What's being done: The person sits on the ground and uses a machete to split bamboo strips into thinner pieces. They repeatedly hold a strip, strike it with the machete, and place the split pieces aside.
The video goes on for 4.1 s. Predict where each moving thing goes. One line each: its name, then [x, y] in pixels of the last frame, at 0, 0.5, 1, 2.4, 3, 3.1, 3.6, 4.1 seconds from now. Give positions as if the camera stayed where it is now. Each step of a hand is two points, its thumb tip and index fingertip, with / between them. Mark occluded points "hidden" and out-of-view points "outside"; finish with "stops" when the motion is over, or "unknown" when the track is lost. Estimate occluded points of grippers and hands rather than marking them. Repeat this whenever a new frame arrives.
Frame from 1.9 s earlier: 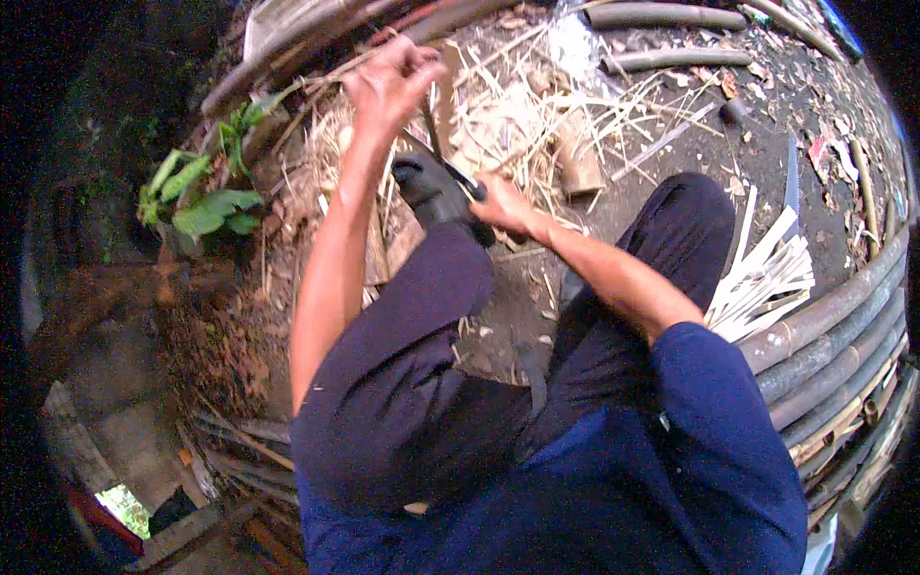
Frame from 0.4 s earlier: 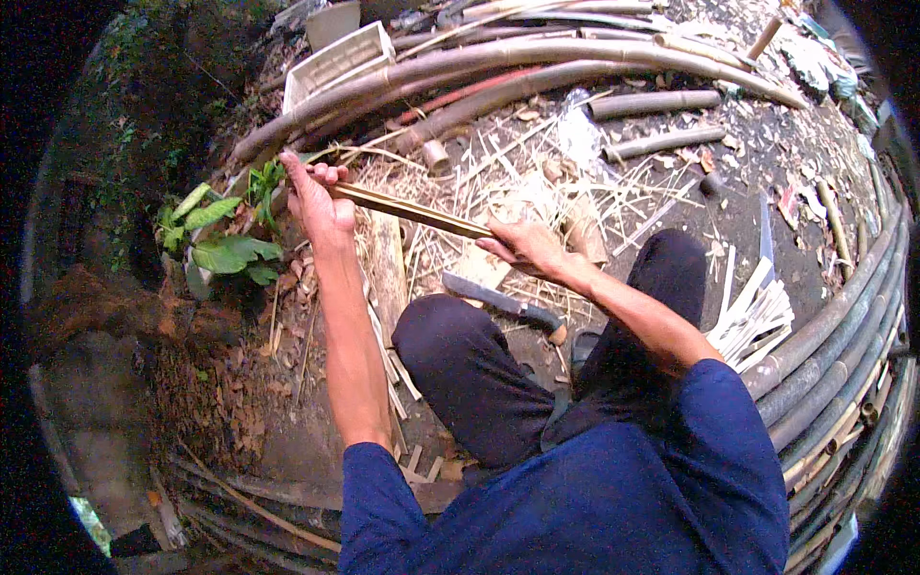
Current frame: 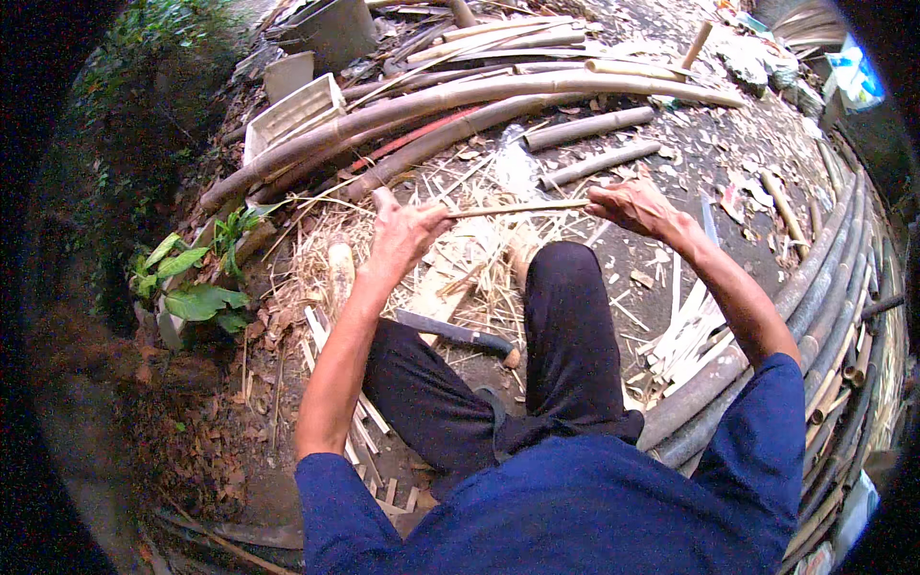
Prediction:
machete with black handle: [456, 333] [456, 333] [456, 333] [438, 326] [459, 276] [452, 262] [421, 296] [360, 319]
flat bamboo strip: [517, 208] [547, 246] [564, 248] hidden hidden hidden hidden hidden
flat bamboo strip: hidden hidden hidden [422, 468] [303, 397] [299, 376] [345, 310] [357, 317]
left hand: [452, 228]/[441, 219] [493, 265]/[474, 264] [492, 259]/[474, 259] [373, 424]/[364, 424] [318, 398]/[319, 395] [310, 367]/[312, 362] [277, 314]/[291, 304] [280, 325]/[308, 326]
right hand: [592, 210]/[605, 203] [612, 250]/[626, 248] [615, 265]/[630, 267] [503, 317]/[504, 316] [491, 310]/[499, 304] [483, 297]/[491, 287] [449, 335]/[457, 320] [390, 347]/[398, 344]

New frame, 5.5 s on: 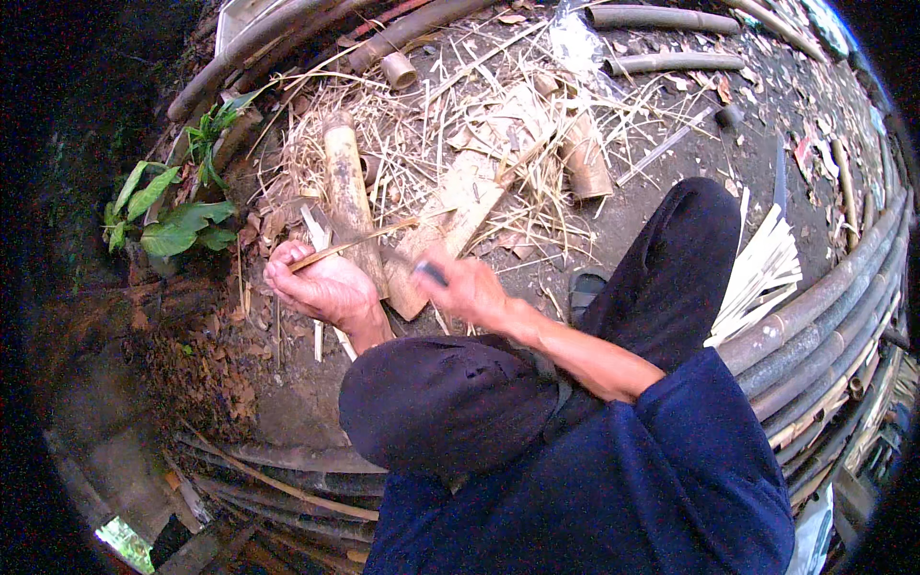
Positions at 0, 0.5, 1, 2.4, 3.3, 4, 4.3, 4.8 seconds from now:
machete with black handle: [374, 246] [390, 240] [355, 223] [432, 224] [426, 224] [463, 211] [438, 200] [369, 204]
flat bamboo strip: [355, 241] [357, 235] [370, 224] [379, 233] [372, 237] [382, 224] [329, 242] [393, 293]
left hand: [263, 265]/[283, 264] [256, 262]/[277, 257] [258, 247]/[278, 246] [269, 262]/[289, 257] [280, 259]/[270, 255] [342, 220]/[318, 215] [357, 236]/[342, 225] [390, 302]/[384, 278]
right hand: [424, 275]/[431, 262] [441, 267]/[451, 256] [412, 272]/[417, 255] [461, 252]/[471, 243] [450, 254]/[461, 245] [492, 250]/[499, 248] [473, 245]/[477, 225] [442, 195]/[442, 178]

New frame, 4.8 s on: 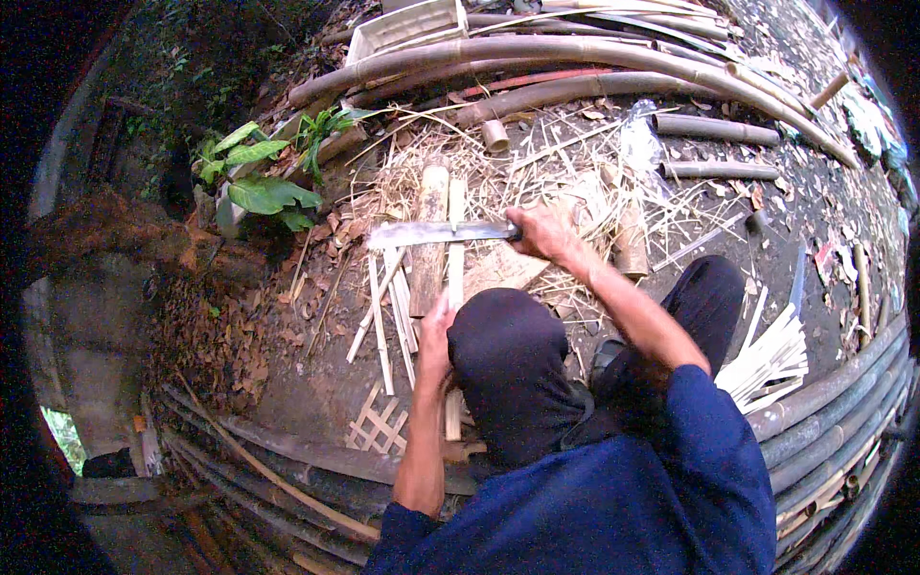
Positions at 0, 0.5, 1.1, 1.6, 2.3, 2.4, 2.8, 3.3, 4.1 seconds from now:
machete with black handle: [451, 231] [524, 213] [598, 160] [466, 259] [556, 165] [555, 156] [532, 216] [486, 266] [466, 271]
flat bamboo strip: [454, 302] [452, 328] [428, 374] [447, 317] [425, 325] [382, 303] [438, 250] [450, 257] [452, 260]
left hand: [451, 307]/[450, 289] [456, 359]/[457, 336] [425, 386]/[431, 371] [459, 308]/[463, 289] [422, 342]/[428, 317] [403, 308]/[387, 284] [418, 239]/[418, 232] [381, 251]/[388, 246] [386, 254]/[389, 252]
right hand: [510, 241]/[513, 228] [545, 219]/[549, 210] [603, 184]/[612, 173] [516, 274]/[519, 255] [567, 200]/[578, 200] [565, 202]/[576, 206] [553, 272]/[564, 253] [501, 293]/[508, 295] [495, 304]/[502, 306]

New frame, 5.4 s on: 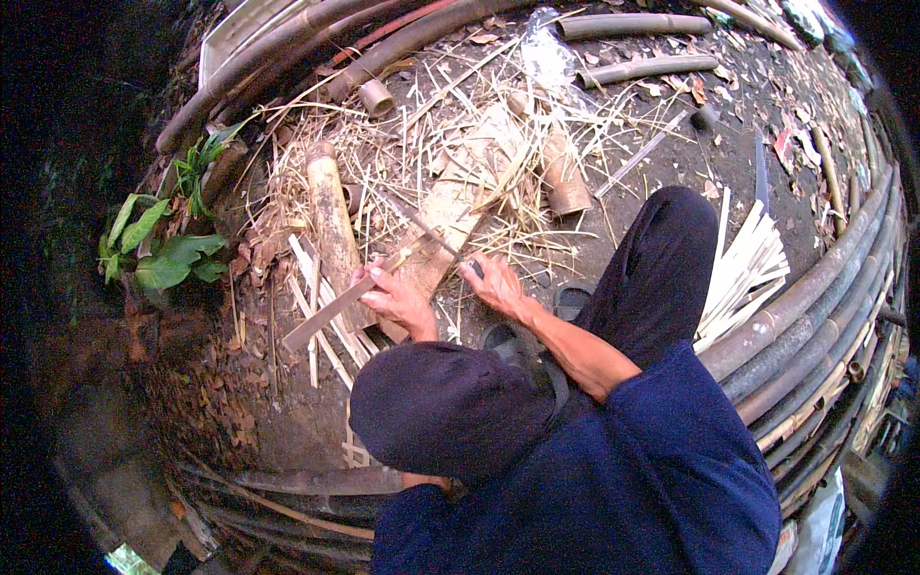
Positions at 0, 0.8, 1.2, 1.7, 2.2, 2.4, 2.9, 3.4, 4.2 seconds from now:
machete with black handle: [433, 234] [450, 229] [404, 255] [425, 248] [394, 257] [436, 234] [448, 227] [459, 190] [415, 179]
flat bamboo strip: [354, 293] [348, 258] [354, 268] [359, 268] [361, 271] [362, 268] [362, 279] [312, 240] [359, 211]
left hand: [377, 275]/[364, 271] [363, 246]/[361, 242] [276, 287]/[301, 282] [274, 290]/[297, 283] [281, 300]/[309, 293] [281, 299]/[306, 286] [289, 315]/[303, 278] [329, 238]/[324, 224] [340, 216]/[379, 210]
right hand: [465, 267]/[476, 263] [471, 257]/[482, 268] [431, 283]/[434, 275] [440, 272]/[445, 268] [435, 286]/[443, 279] [461, 266]/[470, 267] [480, 259]/[481, 267] [490, 231]/[494, 235] [498, 259]/[482, 221]

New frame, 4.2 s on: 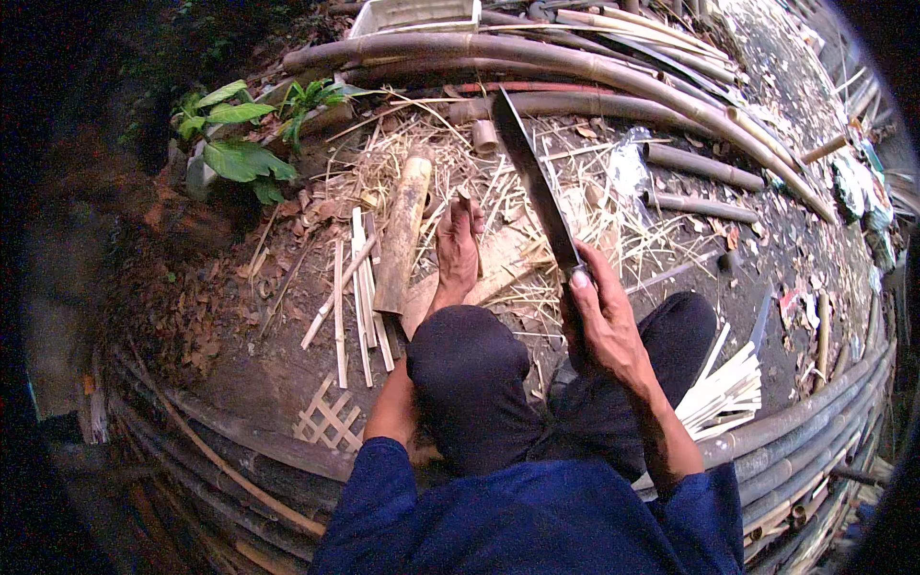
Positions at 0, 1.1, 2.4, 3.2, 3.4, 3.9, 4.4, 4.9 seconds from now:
machete with black handle: [543, 201] [509, 206] [512, 192] [521, 177] [525, 171] [526, 186] [526, 197] [546, 208]
flat bamboo strip: [466, 208] [500, 233] [513, 225] [516, 208] [521, 217] [526, 208] [533, 207] [559, 196]
left hand: [453, 203]/[478, 217] [494, 228]/[506, 243] [536, 229]/[515, 201] [525, 169]/[514, 137] [538, 157]/[538, 149] [558, 149]/[541, 146] [570, 140]/[548, 137] [581, 126]/[564, 142]
right hand: [578, 276]/[569, 251] [550, 280]/[545, 249] [553, 278]/[554, 250] [546, 234]/[550, 206] [554, 231]/[558, 203] [549, 240]/[557, 222] [546, 245]/[550, 224] [561, 251]/[568, 225]

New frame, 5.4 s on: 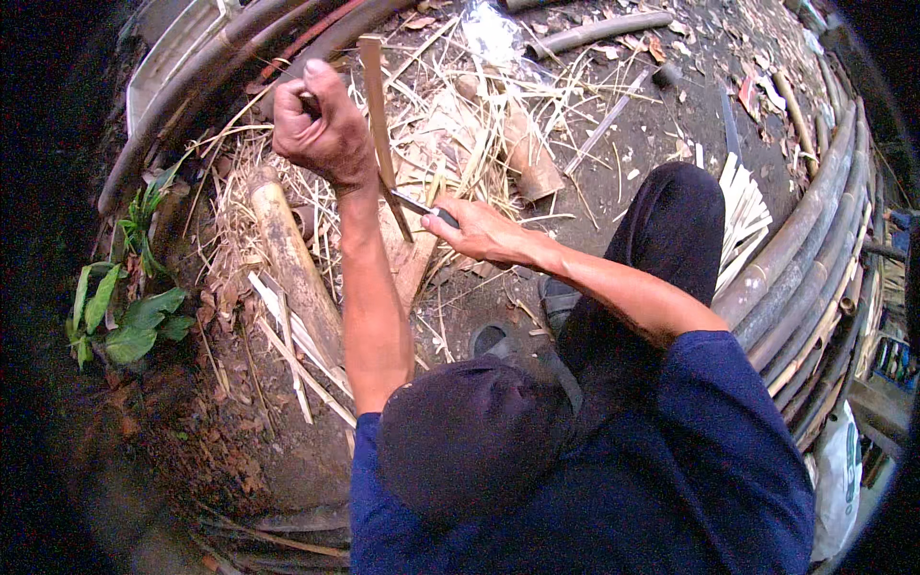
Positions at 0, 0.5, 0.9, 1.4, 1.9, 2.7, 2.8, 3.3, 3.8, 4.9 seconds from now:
machete with black handle: [395, 197] [389, 190] [385, 190] [440, 257] stops
flat bamboo strip: [379, 144] [381, 166] [379, 176] [305, 226] [533, 70] [587, 162] [600, 163] [700, 190] [747, 226] hidden
left hand: [315, 59]/[326, 92] [369, 37]/[369, 65] [358, 40]/[345, 65] [157, 160]/[187, 173] [407, 132]/[379, 77] [505, 190]/[469, 190] [508, 192]/[476, 188] [315, 212]/[307, 176] [318, 328]/[315, 317] [360, 389]/[354, 386]
right hand: [427, 226]/[441, 221] [448, 222]/[441, 199] [454, 188]/[440, 175] [422, 254]/[425, 198] [664, 95]/[669, 84] [669, 184]/[676, 180] [668, 191]/[674, 187] [686, 251]/[686, 248] [726, 241]/[739, 233] [490, 283]/[480, 251]

